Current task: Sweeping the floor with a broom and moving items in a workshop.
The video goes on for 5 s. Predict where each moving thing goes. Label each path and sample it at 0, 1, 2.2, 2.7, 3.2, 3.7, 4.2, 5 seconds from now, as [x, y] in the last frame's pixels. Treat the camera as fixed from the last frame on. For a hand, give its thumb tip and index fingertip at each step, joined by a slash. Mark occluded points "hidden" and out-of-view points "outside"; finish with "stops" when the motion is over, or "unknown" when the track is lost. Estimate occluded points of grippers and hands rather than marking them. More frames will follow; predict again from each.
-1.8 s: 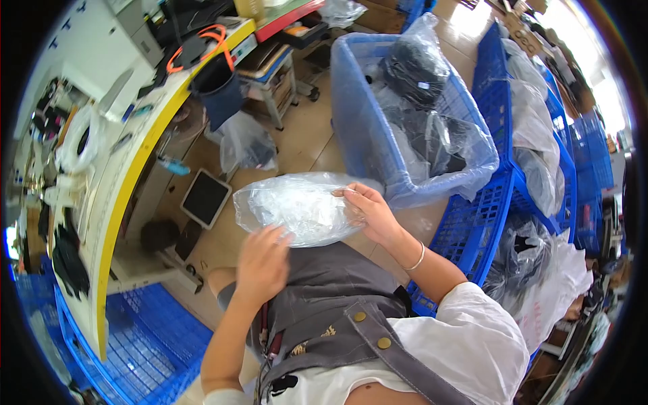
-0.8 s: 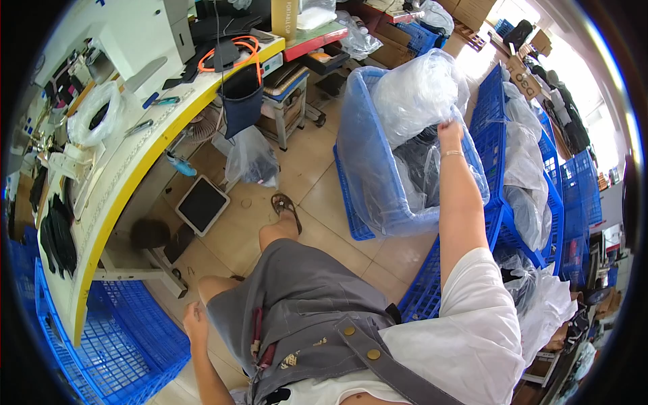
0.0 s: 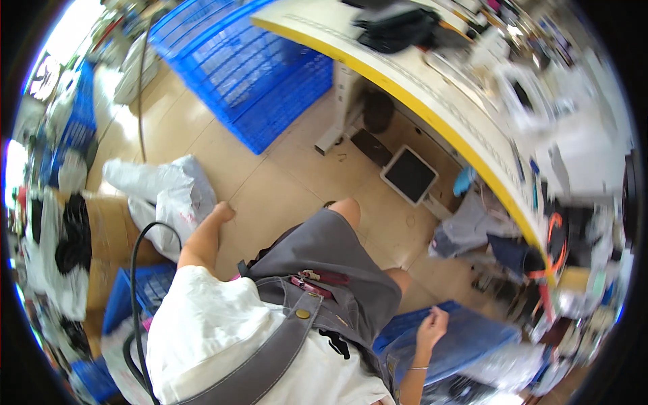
red broom with wooden handle: hidden [117, 105] [153, 117] [135, 82] [124, 136] [141, 246] [202, 325] [282, 395]
pink folding chair: hidden [211, 340] [211, 340] [211, 340] [234, 343] [326, 348] [399, 298] [395, 298]
left hand: [232, 215]/[227, 215] [243, 277]/[247, 279] [299, 260]/[302, 260] [197, 363]/[197, 371] [144, 369]/[165, 375] [206, 336]/[222, 339] [280, 293]/[301, 292] [488, 207]/[485, 211]
right hand: [433, 317]/[433, 311] [313, 125]/[310, 123] [167, 118]/[171, 113] [174, 59]/[165, 65] [195, 14]/[190, 33] [164, 91]/[148, 121] [125, 227]/[137, 249] [171, 382]/[184, 389]

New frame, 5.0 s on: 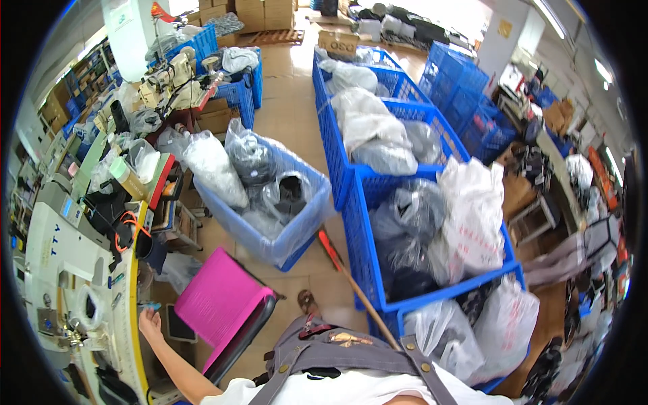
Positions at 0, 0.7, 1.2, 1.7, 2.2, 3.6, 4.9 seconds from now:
red broom with wooden handle: [359, 294] [365, 195] [366, 197] [345, 185] [320, 158] [316, 108] [281, 56]
left hand: [143, 313]/[146, 311] [196, 294]/[198, 298] [273, 298]/[273, 303] [279, 291]/[279, 295] [270, 277]/[270, 280] [255, 151]/[256, 154] [263, 95]/[264, 99]
right hand: [426, 360]/[424, 346] [411, 231]/[403, 220] [405, 221]/[398, 210] [392, 205]/[383, 195] [359, 179]/[352, 174] [344, 124]/[342, 119] [287, 60]/[287, 61]

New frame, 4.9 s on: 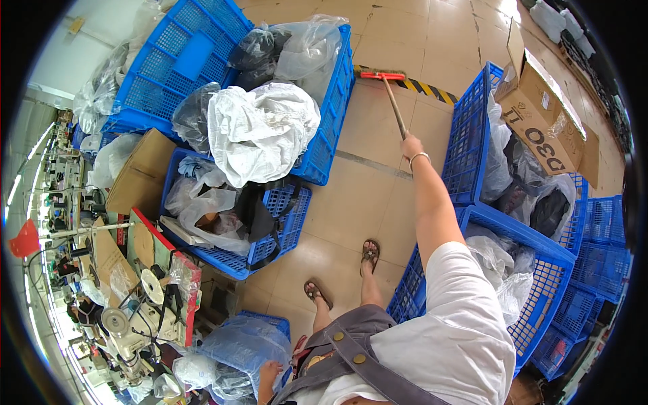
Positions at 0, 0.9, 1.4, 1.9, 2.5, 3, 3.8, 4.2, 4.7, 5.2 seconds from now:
red broom with wooden handle: [397, 113] [427, 210] [437, 151] [389, 311] [440, 198] [363, 337] [348, 168] [294, 305] [306, 341] [307, 356]
left hand: [276, 361]/[279, 362] [291, 280]/[292, 281] [268, 315]/[269, 316] [275, 272]/[276, 274] [260, 304]/[262, 305] [272, 282]/[273, 284] [257, 310]/[258, 305] [293, 348]/[281, 328] [308, 397]/[304, 395] outside
right hand: [405, 145]/[407, 137] [441, 292]/[450, 269] [447, 198]/[449, 187] [394, 394]/[402, 371] [434, 250]/[444, 235] outside/[365, 396] [343, 212]/[350, 208] [285, 339]/[282, 341] [322, 334]/[311, 330] [318, 310]/[315, 311]

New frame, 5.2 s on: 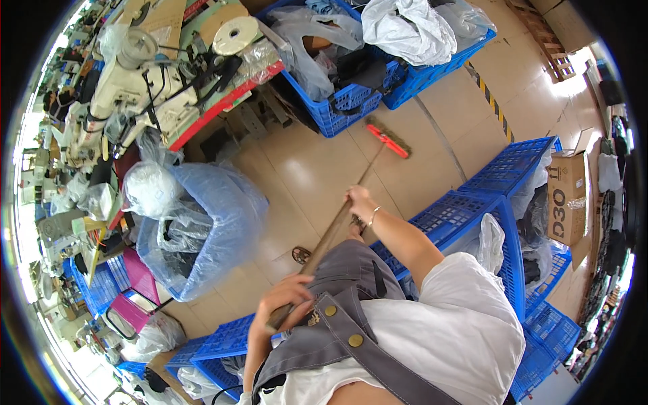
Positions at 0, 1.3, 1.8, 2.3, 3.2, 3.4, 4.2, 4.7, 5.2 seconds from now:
red broom with wooden handle: [339, 218] [251, 244] [234, 264] [243, 269] [343, 258] [257, 291] [411, 277] [407, 261] [248, 314]
left hand: [310, 303]/[301, 308] [259, 316]/[253, 319] [240, 388]/[230, 383] [227, 349]/[227, 352] [298, 322]/[288, 322] [205, 356]/[197, 351] [82, 299]/[85, 290] [202, 351]/[197, 332] [198, 357]/[197, 353]
right hand: [349, 190]/[348, 189] [251, 204]/[251, 203] [246, 235]/[245, 233] [253, 239]/[253, 238] [368, 217]/[366, 216] [285, 256]/[281, 254] [415, 280]/[411, 279] [393, 240]/[394, 245] [284, 281]/[288, 280]

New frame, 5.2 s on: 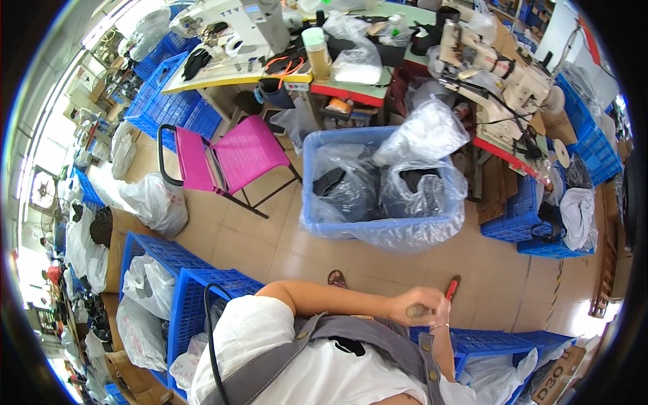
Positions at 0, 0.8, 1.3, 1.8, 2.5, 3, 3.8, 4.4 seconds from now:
red broom with wooden handle: [435, 306] [285, 280] [267, 230] [270, 226] [293, 236] [293, 238] [293, 227] [312, 220]
blue plastic-lined crate with bags: [383, 187] [383, 187] [383, 187] [373, 182] [377, 193] [394, 210] [452, 222] [468, 239]
left hand: [437, 319]/[434, 313] [233, 287]/[236, 297] [203, 254]/[210, 269] [182, 246]/[191, 260] [166, 219]/[175, 235] [165, 201]/[173, 219] [182, 200]/[191, 216] [193, 182]/[201, 200]
right hand: [429, 300]/[433, 302] [322, 262]/[328, 262] [361, 196]/[362, 196] [362, 205]/[355, 199] [449, 212]/[453, 214] [452, 265]/[455, 270] [404, 233]/[404, 226] [417, 256]/[419, 254]

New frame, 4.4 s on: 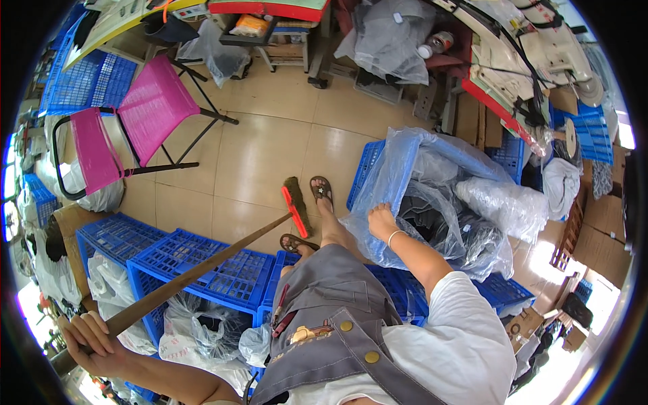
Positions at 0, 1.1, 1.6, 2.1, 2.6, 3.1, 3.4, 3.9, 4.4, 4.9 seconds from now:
red broom with wooden handle: [208, 265] [263, 339] [335, 304] [324, 304] [165, 257] [371, 242] [307, 245] [191, 261] [201, 188] [210, 199]
pink folding chair: [134, 128] [134, 128] [134, 128] [134, 128] [134, 128] [134, 128] [134, 128] [127, 125] [118, 148] [115, 173]
blue plastic-lined crate with bags: [437, 205] [475, 238] stops
right hand: [373, 219]/[376, 215] [268, 247]/[256, 252] [363, 252]/[365, 254] [352, 258]/[349, 259] [213, 215]/[213, 216] [326, 202]/[332, 213] [304, 247]/[298, 252] [174, 313]/[184, 308] [194, 258]/[209, 249] [208, 268]/[218, 254]

